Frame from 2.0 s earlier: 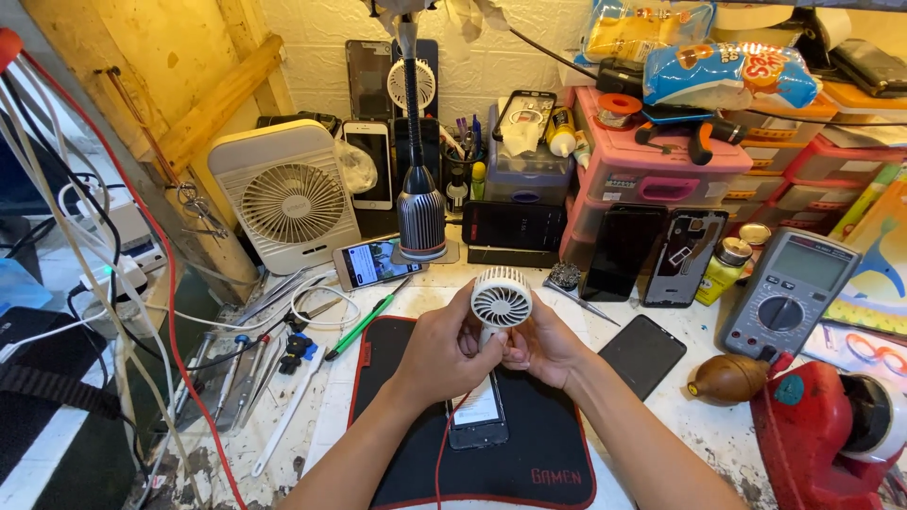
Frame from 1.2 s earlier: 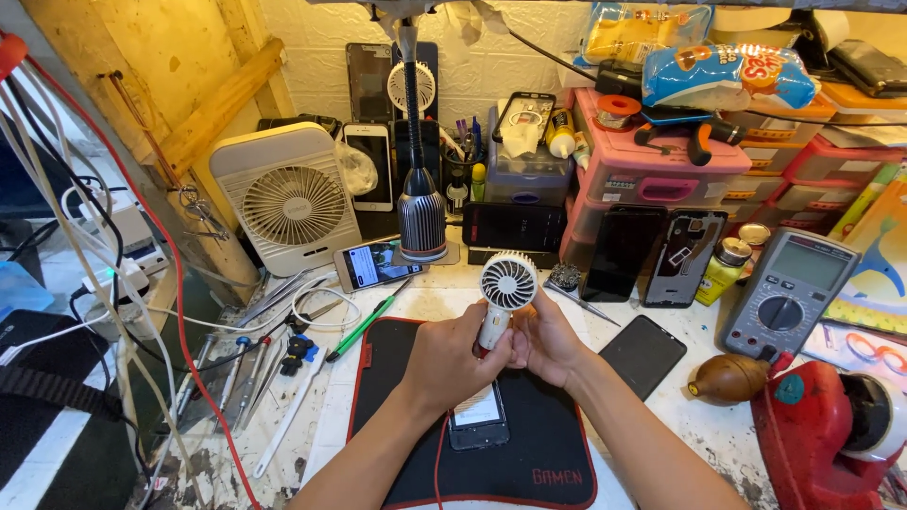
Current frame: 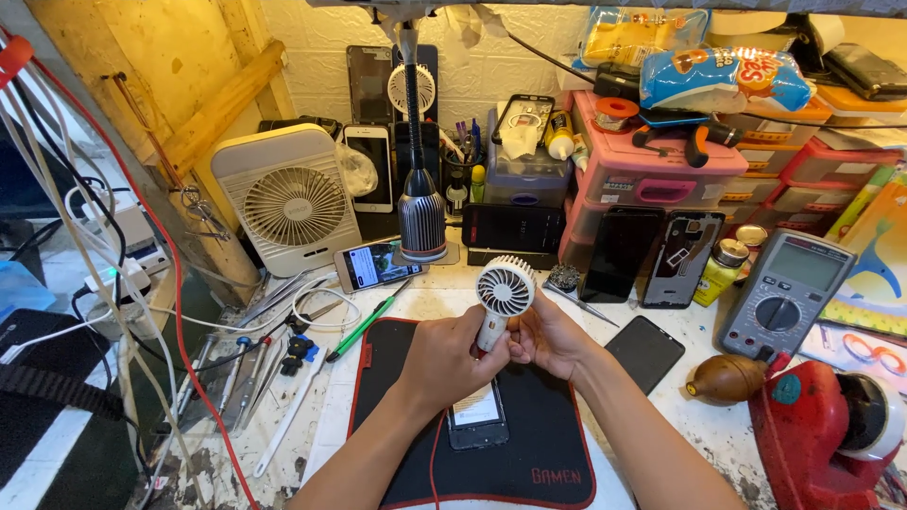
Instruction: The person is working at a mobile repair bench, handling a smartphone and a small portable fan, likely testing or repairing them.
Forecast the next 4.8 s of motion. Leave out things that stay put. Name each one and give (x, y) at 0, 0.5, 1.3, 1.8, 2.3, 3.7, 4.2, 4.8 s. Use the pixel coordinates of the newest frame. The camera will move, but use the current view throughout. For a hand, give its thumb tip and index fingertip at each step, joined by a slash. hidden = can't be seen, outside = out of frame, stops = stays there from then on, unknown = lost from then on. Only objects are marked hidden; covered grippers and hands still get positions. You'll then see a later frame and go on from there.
small white handheld fan: (500, 300) (497, 291) (505, 291) (505, 290) (510, 284) (500, 302) (501, 304) (488, 297)
red charging cable: (432, 460) (436, 459) (430, 455) (429, 455) (424, 456) (446, 453) (460, 451) (464, 449)
left hand: (505, 330)/(490, 325) (502, 326)/(484, 311) (504, 324)/(489, 298) (503, 325)/(487, 297) (508, 318)/(489, 279) (506, 334)/(506, 295) (508, 335)/(501, 305) (487, 317)/(497, 314)
right hand: (525, 276)/(498, 320) (532, 266)/(485, 295) (535, 275)/(500, 280) (537, 276)/(500, 279) (545, 269)/(504, 272) (502, 295)/(495, 272) (501, 287)/(494, 273) (500, 365)/(481, 275)

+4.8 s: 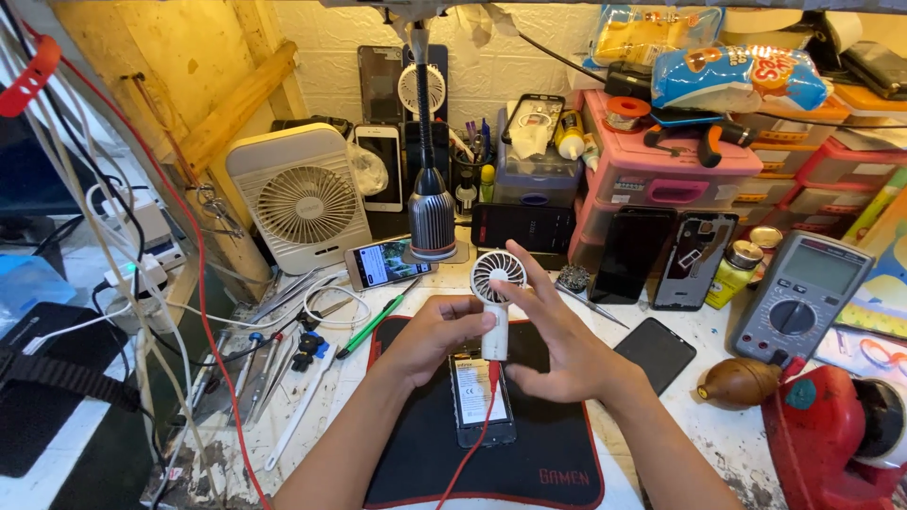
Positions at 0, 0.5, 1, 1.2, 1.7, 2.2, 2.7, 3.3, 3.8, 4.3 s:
small white handheld fan: (497, 297) (499, 316) (498, 316) (496, 316) (497, 313) (497, 316) (485, 308) (490, 312) (493, 313) (490, 304)
red charging cable: (472, 449) (468, 452) (466, 450) (465, 448) (456, 447) (449, 440) (439, 439) (452, 435) stops
left hand: (496, 317)/(506, 315) (503, 343)/(506, 319) (501, 346)/(500, 315) (498, 344)/(496, 314) (500, 343)/(498, 310) (497, 340)/(498, 299) (489, 329)/(491, 290) (492, 334)/(501, 300) (494, 334)/(503, 300) (493, 325)/(501, 303)
right hand: (509, 365)/(491, 275) (484, 372)/(495, 269) (484, 372)/(494, 271) (481, 368)/(495, 270) (479, 363)/(500, 268) (475, 349)/(497, 279) (477, 345)/(520, 260) (479, 362)/(480, 296) (473, 353)/(482, 304) (470, 349)/(479, 299)

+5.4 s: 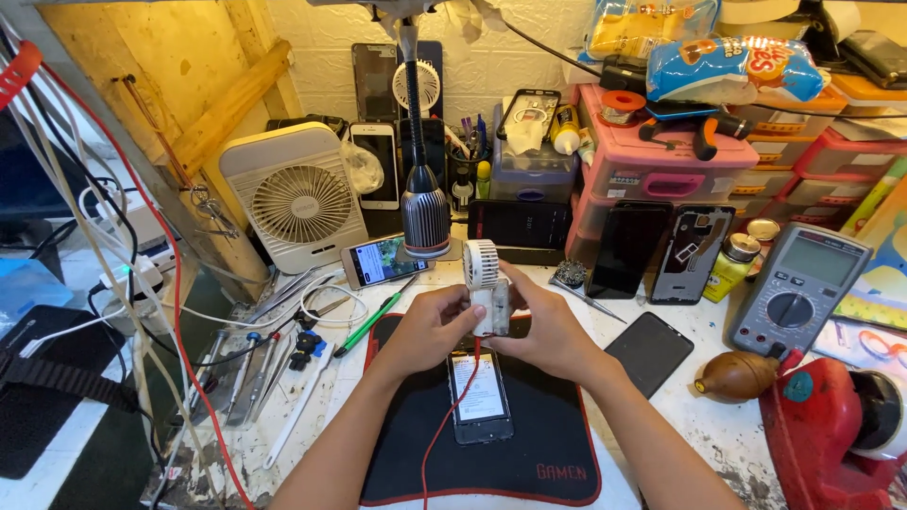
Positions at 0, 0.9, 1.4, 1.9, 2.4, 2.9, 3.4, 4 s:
red charging cable: (439, 429) (452, 428) (452, 430) (452, 430) (454, 429) (431, 424) (427, 425) (417, 432)
left hand: (486, 308)/(490, 301) (495, 320)/(493, 292) (503, 332)/(504, 297) (501, 333)/(500, 303) (494, 315)/(492, 302) (506, 326)/(486, 291) (499, 317)/(475, 286) (492, 315)/(473, 288)
right hand: (489, 345)/(497, 267) (498, 294)/(501, 317) (503, 295)/(498, 311) (506, 293)/(496, 302) (503, 291)/(490, 304) (503, 300)/(488, 285) (510, 293)/(504, 286) (573, 281)/(504, 289)

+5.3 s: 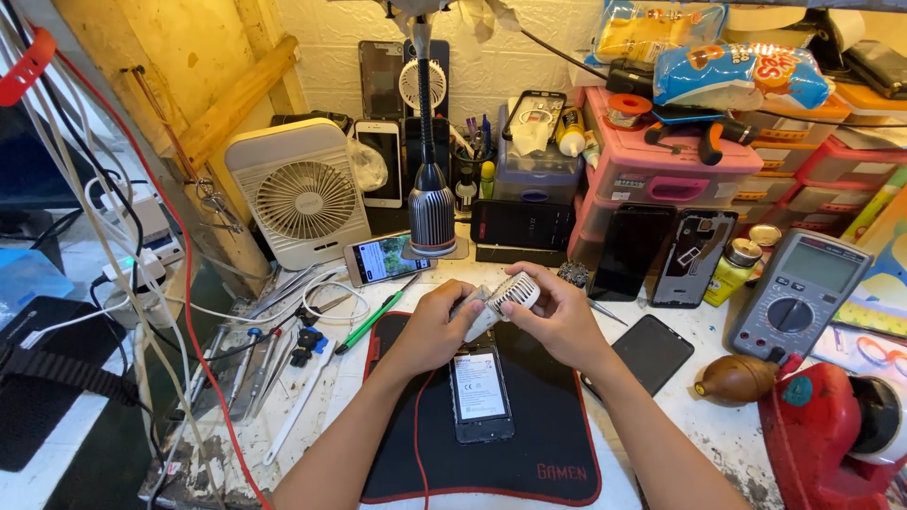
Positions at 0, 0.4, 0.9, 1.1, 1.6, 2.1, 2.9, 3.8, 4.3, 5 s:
red charging cable: (417, 428) (418, 427) (424, 427) (425, 426) (424, 427) (417, 437) (415, 436) (420, 430) (428, 423) (445, 397)
right hand: (504, 309)/(508, 271) (504, 308)/(509, 271) (505, 309)/(509, 270) (506, 311)/(507, 270) (506, 315)/(507, 270) (512, 305)/(507, 260) (510, 309)/(508, 258) (533, 317)/(513, 260) (542, 275)/(524, 263) (573, 313)/(566, 309)

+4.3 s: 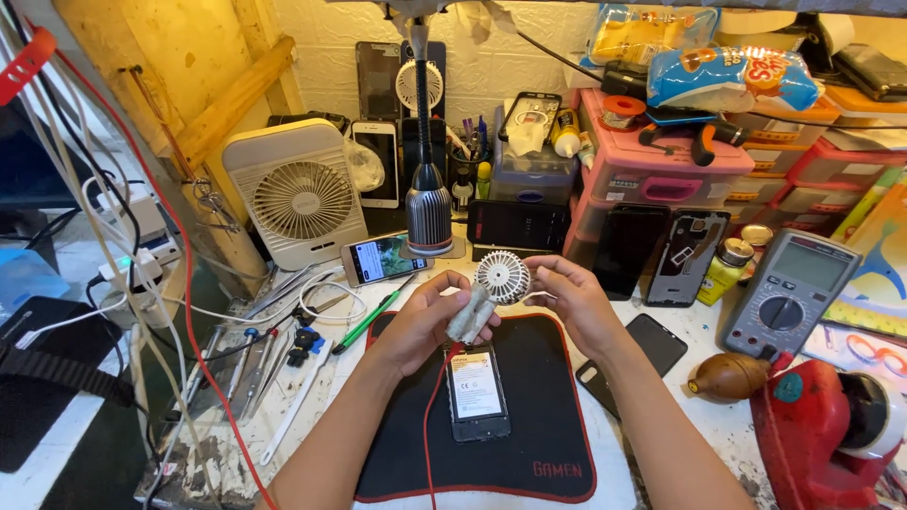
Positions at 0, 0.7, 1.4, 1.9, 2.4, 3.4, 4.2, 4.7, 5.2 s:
small white handheld fan: (489, 292) (502, 309) (502, 307) (500, 299) (503, 302) (512, 306) stops
red charging cable: (427, 422) (444, 396) (441, 402) (437, 436) (436, 441) (435, 435) stops
piece of clear tape: hidden hidden (871, 490) outside (737, 444) (509, 322) (508, 315) stops
left hand: (469, 294)/(474, 292) (482, 309)/(485, 313) (484, 307)/(486, 308) (486, 303)/(478, 311) (487, 307)/(484, 310) (496, 314)/(499, 306) (505, 322)/(501, 303) (498, 311)/(497, 298) (494, 300)/(500, 297)
right hand: (539, 275)/(521, 263) (570, 312)/(563, 308) (897, 485)/(880, 497) outside (748, 444)/(737, 445) (517, 321)/(509, 332) (520, 317)/(513, 333) (513, 322)/(514, 321) (525, 317)/(513, 314)

